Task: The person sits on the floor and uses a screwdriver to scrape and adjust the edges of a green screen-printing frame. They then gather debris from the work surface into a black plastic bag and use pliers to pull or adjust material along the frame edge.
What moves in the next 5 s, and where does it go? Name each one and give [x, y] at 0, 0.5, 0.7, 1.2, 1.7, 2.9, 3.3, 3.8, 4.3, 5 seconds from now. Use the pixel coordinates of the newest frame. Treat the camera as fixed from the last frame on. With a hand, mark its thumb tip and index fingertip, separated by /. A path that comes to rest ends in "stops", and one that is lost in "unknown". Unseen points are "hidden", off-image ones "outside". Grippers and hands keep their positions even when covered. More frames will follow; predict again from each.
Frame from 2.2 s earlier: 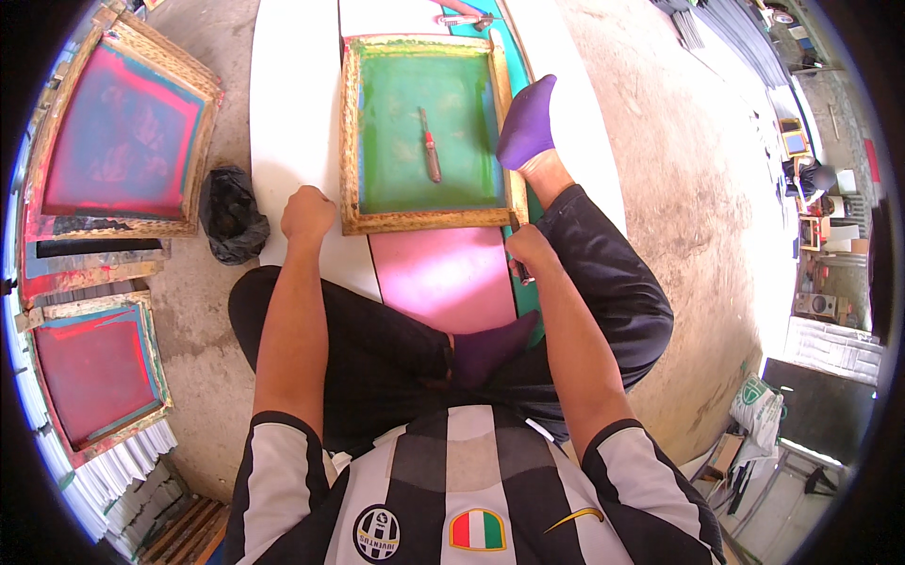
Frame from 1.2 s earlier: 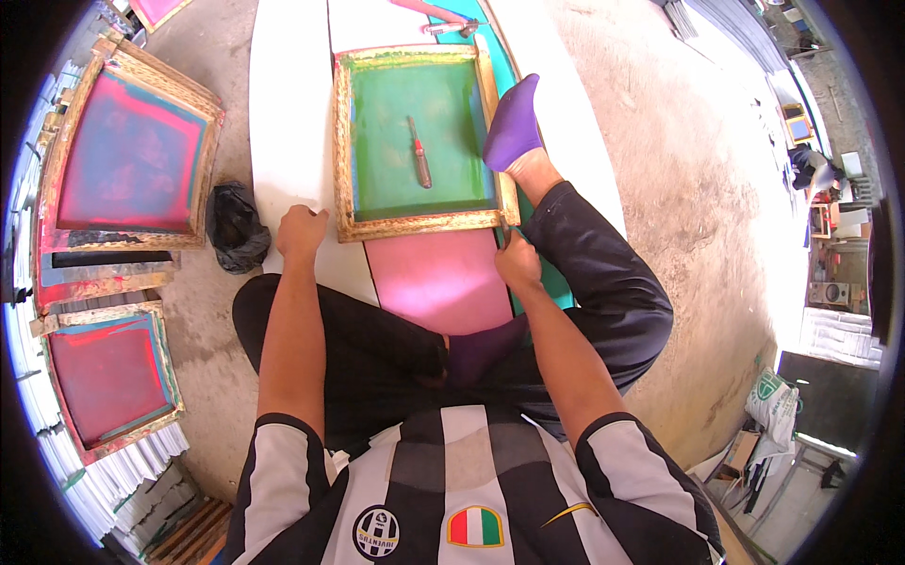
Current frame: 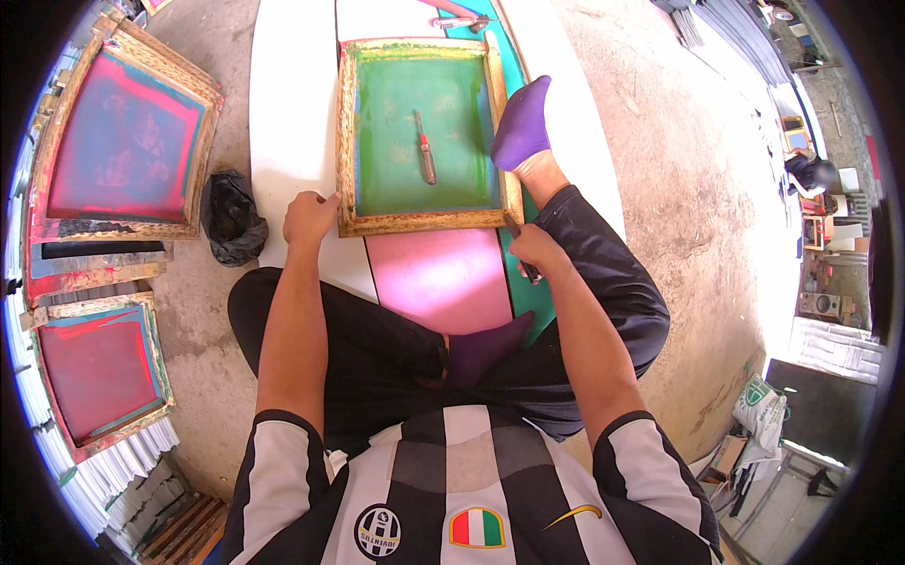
black-handled pliers: [522, 247] [521, 248] [519, 249] [509, 246] [448, 257] [515, 248] [515, 246] [526, 250] [515, 251] [469, 256]
left hand: [336, 196]/[321, 206] [340, 193]/[324, 204] [340, 192]/[323, 203] [335, 190]/[321, 202] [417, 237]/[417, 227] [322, 209]/[310, 214] [329, 207]/[315, 212] [330, 206]/[320, 209] [328, 206]/[321, 208] [397, 218]/[391, 221]
right hand: [520, 248]/[517, 253] [519, 250]/[516, 253] [516, 252]/[516, 252] [503, 253]/[508, 247] [444, 271]/[446, 265] [500, 243]/[503, 252] [502, 242]/[505, 250] [510, 245]/[516, 247] [508, 248]/[511, 252] [464, 261]/[472, 257]

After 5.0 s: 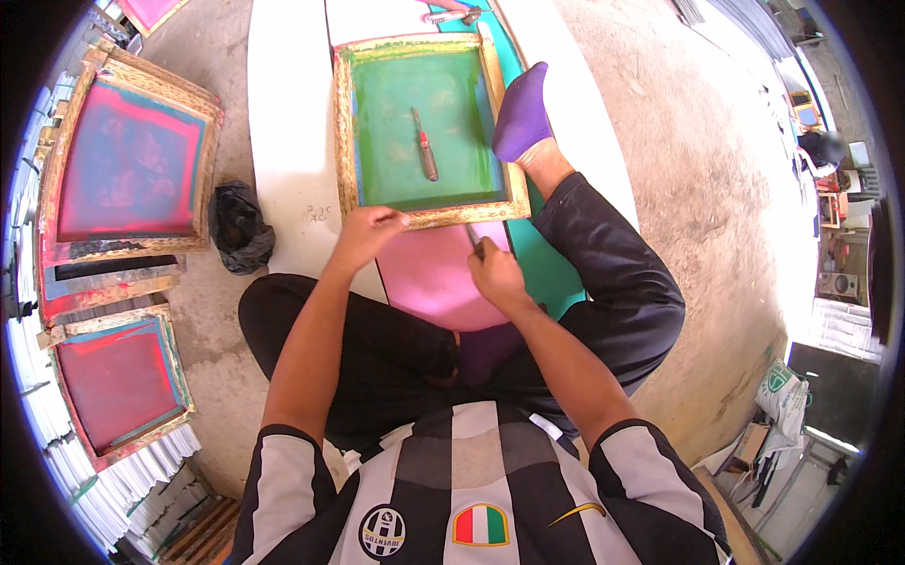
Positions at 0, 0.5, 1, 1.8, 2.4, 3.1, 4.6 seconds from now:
black-handled pliers: [479, 250] [437, 261] [499, 252] [511, 242] [511, 242] [510, 246] [453, 263]
left hand: [403, 216]/[398, 219] [415, 229]/[413, 235] [327, 200]/[320, 210] [342, 198]/[333, 210] [343, 198]/[332, 212] [340, 197]/[330, 212] [370, 194]/[366, 201]
right hand: [475, 255]/[482, 251] [437, 277]/[441, 265] [495, 256]/[500, 251] [510, 247]/[515, 243] [513, 246]/[515, 240] [502, 254]/[500, 249] [437, 261]/[437, 260]

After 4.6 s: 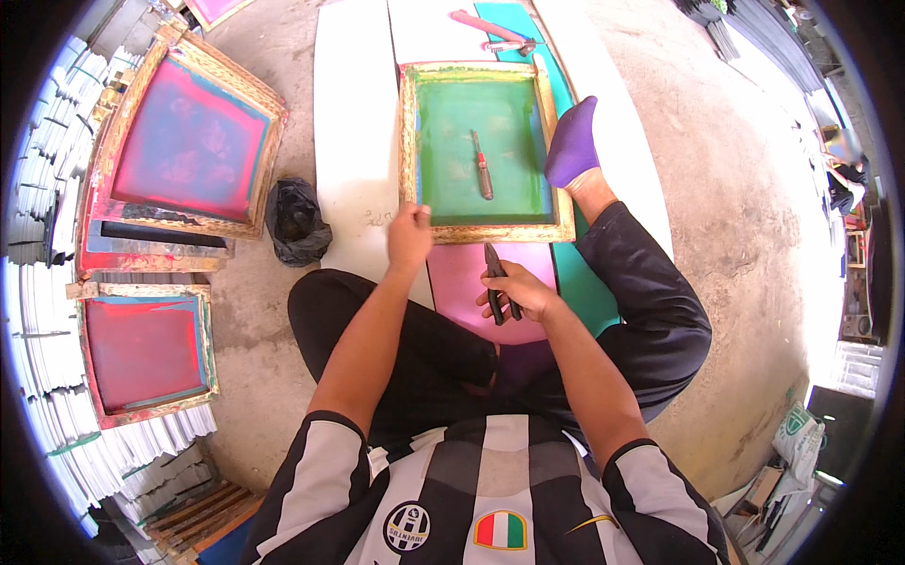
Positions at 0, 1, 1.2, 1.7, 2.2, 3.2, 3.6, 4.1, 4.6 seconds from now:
black-handled pliers: [498, 278] [552, 258] [554, 259] [553, 261] [553, 265] [519, 279] [549, 268] stops
left hand: [424, 207]/[419, 213] [393, 203]/[386, 215] [395, 203]/[388, 216] [394, 204]/[386, 218] [397, 204]/[386, 207] [442, 232]/[440, 232] [379, 218]/[368, 218] [393, 213]/[383, 226] [397, 212]/[384, 227]
right hand: [484, 274]/[483, 275] [551, 265]/[555, 262] [552, 264]/[556, 262] [552, 266]/[556, 260] [543, 267]/[543, 263] [511, 282]/[509, 278] [546, 268]/[548, 266] [545, 263]/[547, 261] [545, 266]/[548, 257]

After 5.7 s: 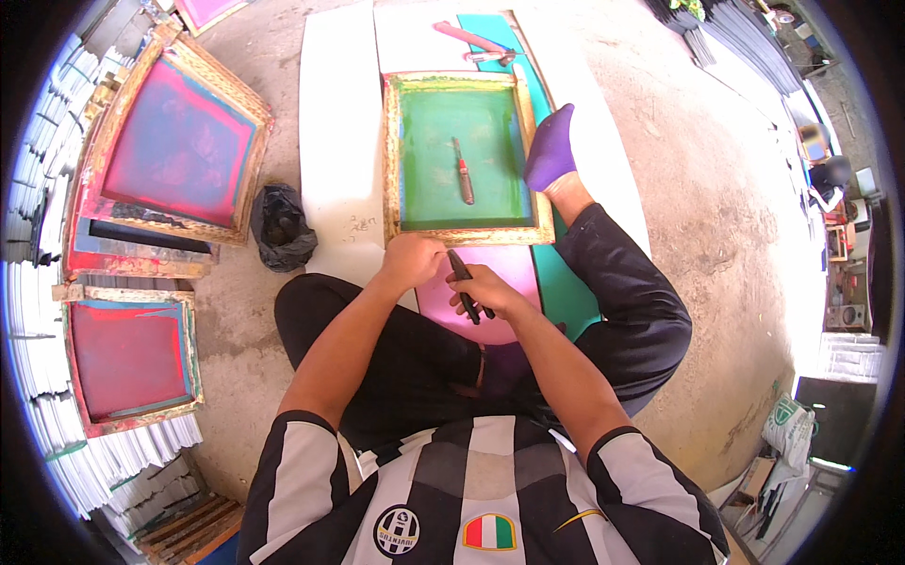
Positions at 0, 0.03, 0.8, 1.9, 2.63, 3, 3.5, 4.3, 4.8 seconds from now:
black-handled pliers: [465, 284] [465, 284] [526, 271] [520, 278] [472, 289] [522, 274] [522, 270] [521, 273] [504, 279]
left hand: [442, 254]/[439, 254] [442, 252]/[439, 252] [367, 212]/[352, 226] [409, 224]/[400, 222] [443, 252]/[441, 252] [370, 221]/[366, 222] [370, 219]/[358, 224] [384, 212]/[372, 222] [424, 229]/[419, 222]
right hand: [454, 286]/[450, 284] [455, 286]/[452, 284] [523, 272]/[525, 273] [510, 276]/[509, 274] [461, 287]/[457, 282] [516, 275]/[517, 274] [520, 270]/[520, 273] [513, 273]/[513, 275] [494, 283]/[493, 278]

